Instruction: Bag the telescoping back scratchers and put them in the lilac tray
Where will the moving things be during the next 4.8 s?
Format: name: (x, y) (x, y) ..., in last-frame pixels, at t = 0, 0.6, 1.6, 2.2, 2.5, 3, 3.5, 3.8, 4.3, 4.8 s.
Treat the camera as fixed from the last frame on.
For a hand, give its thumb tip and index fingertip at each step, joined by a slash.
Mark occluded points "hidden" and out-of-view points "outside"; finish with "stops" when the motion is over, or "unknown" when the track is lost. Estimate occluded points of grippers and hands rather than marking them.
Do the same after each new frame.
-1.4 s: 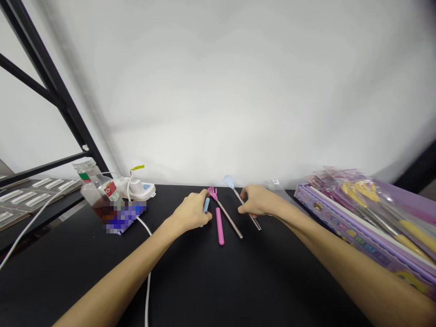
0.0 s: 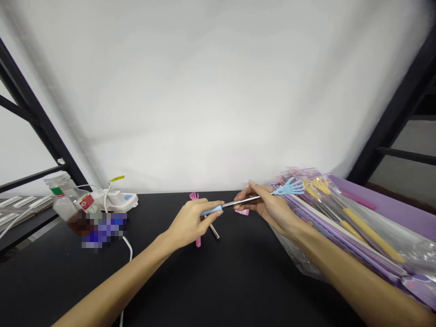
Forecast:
blue claw telescoping back scratcher: (262, 196) (254, 202) (243, 203) (243, 195) (238, 196) (242, 189) (234, 192) (230, 190) (222, 192) (234, 190)
light blue handle grip: (210, 211) (214, 213) (214, 209) (217, 203) (219, 204) (175, 207) (154, 216) (137, 209) (125, 211) (163, 205)
left hand: (220, 210)/(225, 202) (226, 214)/(228, 219) (222, 207)/(222, 212) (232, 202)/(232, 208) (229, 204)/(227, 203) (216, 199)/(212, 198) (214, 198)/(209, 198) (208, 197)/(204, 195) (215, 197)/(212, 195) (213, 198)/(206, 196)
right hand: (249, 180)/(242, 198) (244, 185)/(240, 205) (248, 186)/(260, 206) (246, 182)/(251, 177) (241, 187)/(240, 192) (274, 165)/(274, 177) (285, 160)/(282, 176) (308, 160)/(299, 172) (293, 166)/(286, 179) (296, 163)/(283, 177)

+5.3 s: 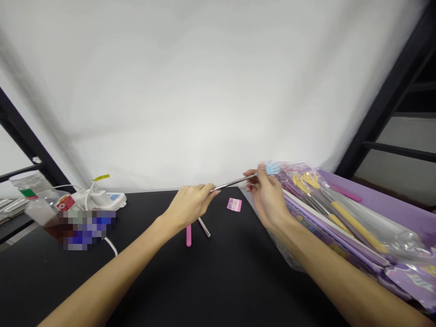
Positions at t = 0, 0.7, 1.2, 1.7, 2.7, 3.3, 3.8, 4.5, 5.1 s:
blue claw telescoping back scratcher: (235, 183) (230, 182) (228, 184) (234, 182) (231, 183) (236, 181) (232, 181) (248, 179) (241, 180)
light blue handle grip: (153, 204) (157, 202) (148, 205) (146, 198) (210, 192) (154, 200) (137, 204) (138, 199) hidden
left hand: (218, 192)/(214, 193) (205, 195)/(205, 186) (207, 192)/(205, 189) (201, 190)/(199, 190) (219, 195)/(219, 196) (204, 193)/(199, 192) (211, 189)/(205, 190) (191, 191)/(187, 194) (208, 190)/(201, 191)
right hand: (263, 162)/(249, 175) (289, 152)/(268, 167) (292, 156)/(280, 168) (306, 161)/(285, 170) (237, 172)/(224, 181) (295, 158)/(282, 168) (310, 150)/(296, 161) (360, 150)/(333, 157) (297, 156)/(276, 170)

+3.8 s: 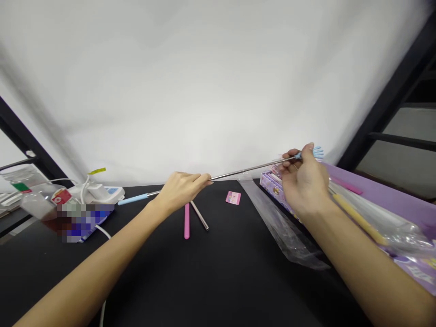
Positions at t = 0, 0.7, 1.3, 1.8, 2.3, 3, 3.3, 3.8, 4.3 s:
blue claw telescoping back scratcher: (230, 174) (247, 172) (240, 173) (225, 180) (227, 179) (226, 187) (225, 193) (218, 179) (236, 160)
light blue handle grip: (133, 199) (133, 194) hidden hidden hidden (198, 219) (206, 200) (207, 215) (252, 184)
left hand: (209, 183)/(203, 184) (189, 186)/(184, 188) (206, 184)/(198, 185) (202, 189)/(199, 191) (225, 182)/(221, 198) (227, 194)/(227, 200) (220, 202)/(218, 204) (225, 194)/(217, 197) (232, 175)/(233, 188)
right hand: (312, 141)/(297, 154) (364, 142)/(337, 149) (299, 148)/(276, 163) (252, 161)/(241, 172) (233, 168)/(216, 174) (264, 203)/(258, 187) (268, 203)/(265, 194) (247, 196)/(248, 197) (245, 185)/(242, 170)

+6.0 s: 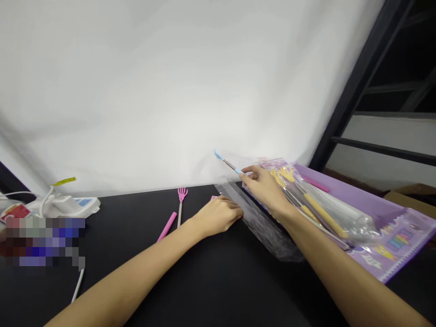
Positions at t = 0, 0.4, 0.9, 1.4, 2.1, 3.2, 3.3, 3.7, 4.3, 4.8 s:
blue claw telescoping back scratcher: (231, 165) (231, 161) (228, 163) (213, 163) (217, 165) (209, 197) (209, 196) (184, 193) (165, 178) (164, 178)
light blue handle grip: (240, 174) (241, 170) (241, 184) (225, 187) (230, 186) (233, 197) (233, 197) (208, 202) (191, 201) (184, 201)
clear plastic sleeve bag: (258, 221) (247, 212) (230, 199) (197, 201) (178, 196) (157, 192) (159, 190) (177, 192) (171, 187) (169, 190)
right hand: (240, 174)/(239, 174) (243, 172)/(241, 172) (226, 180)/(228, 184) (207, 197)/(212, 192) (209, 194)/(218, 192) (223, 200)/(221, 202) (222, 200)/(220, 203) (206, 210)/(210, 203) (205, 214)/(214, 209) (206, 222)/(204, 224)

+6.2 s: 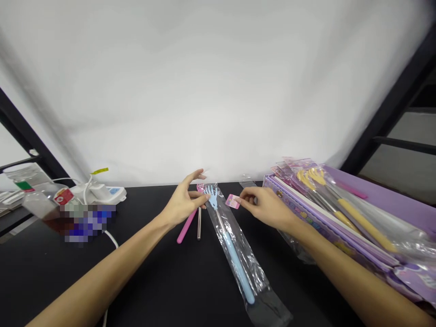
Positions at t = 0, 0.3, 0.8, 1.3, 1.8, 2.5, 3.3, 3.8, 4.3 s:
blue claw telescoping back scratcher: (220, 220) (226, 234) (224, 243) (225, 244) (227, 250) (228, 253) (227, 261) (225, 258) (225, 257)
light blue handle grip: (239, 269) (244, 289) (236, 292) (237, 294) (237, 297) (238, 301) (228, 308) (225, 306) (225, 305)
clear plastic sleeve bag: (235, 250) (238, 261) (233, 260) (233, 260) (234, 264) (235, 264) (231, 267) stops
small pink label card: (233, 201) (233, 201) (233, 200) (233, 203) (228, 182) (224, 201) (231, 192) (230, 197) (230, 200)
left hand: (212, 195)/(206, 170) (218, 208)/(210, 172) (219, 216)/(212, 179) (220, 217)/(212, 181) (223, 220)/(215, 181) (223, 223)/(215, 185) (227, 230)/(220, 176) (226, 226)/(220, 176) (226, 225)/(220, 175)
right hand: (237, 198)/(240, 205) (235, 210)/(235, 202) (233, 205)/(242, 205) (238, 197)/(234, 200) (236, 187)/(236, 187) (229, 200)/(230, 199) (238, 191)/(236, 190) (233, 193)/(229, 194) (231, 196)/(236, 194)

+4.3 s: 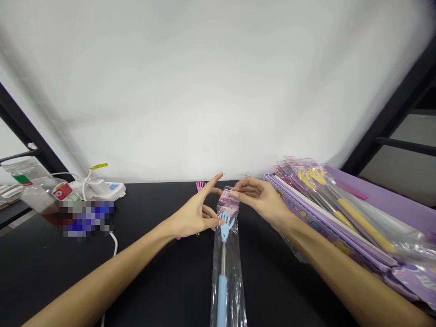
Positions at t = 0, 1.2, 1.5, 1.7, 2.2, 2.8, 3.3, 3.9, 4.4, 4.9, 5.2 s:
blue claw telescoping back scratcher: (223, 254) (225, 247) (221, 229) (220, 203) (288, 165) (325, 189) (329, 192) stops
light blue handle grip: (222, 302) (222, 301) (225, 284) (239, 239) (339, 197) (357, 224) stops
pink claw telescoping back scratcher: (200, 187) (200, 187) (200, 187) (200, 187) (200, 187) (200, 187) (200, 187) (196, 208) (213, 179) (250, 182) (254, 181)
pink handle grip: (178, 238) (178, 238) (178, 238) (178, 238) (178, 238) (178, 238) (179, 229) (180, 221) (189, 200) (201, 195) (203, 192)
clear plastic sleeve bag: (227, 263) (228, 268) (227, 263) (234, 226) (317, 182) (343, 207) stops
small pink label card: (230, 198) (228, 192) (219, 183) (203, 164) (258, 133) (303, 161) stops
left hand: (225, 223)/(220, 172) (224, 215)/(222, 183) (221, 202)/(220, 199) (213, 180)/(209, 177) (273, 156)/(263, 144) (321, 203)/(326, 191) (271, 184)/(277, 186) (190, 216)/(190, 214) (190, 204)/(199, 199) (207, 197)/(212, 192) (211, 193)/(216, 187)
right hand: (231, 194)/(235, 192) (227, 197)/(236, 183) (228, 194)/(238, 195) (226, 205)/(235, 201) (298, 173)/(298, 166) (322, 199)/(319, 190) (284, 157)/(284, 159) (199, 207)/(206, 200) (213, 184)/(215, 179) (247, 166)/(246, 182) (250, 168)/(250, 180)

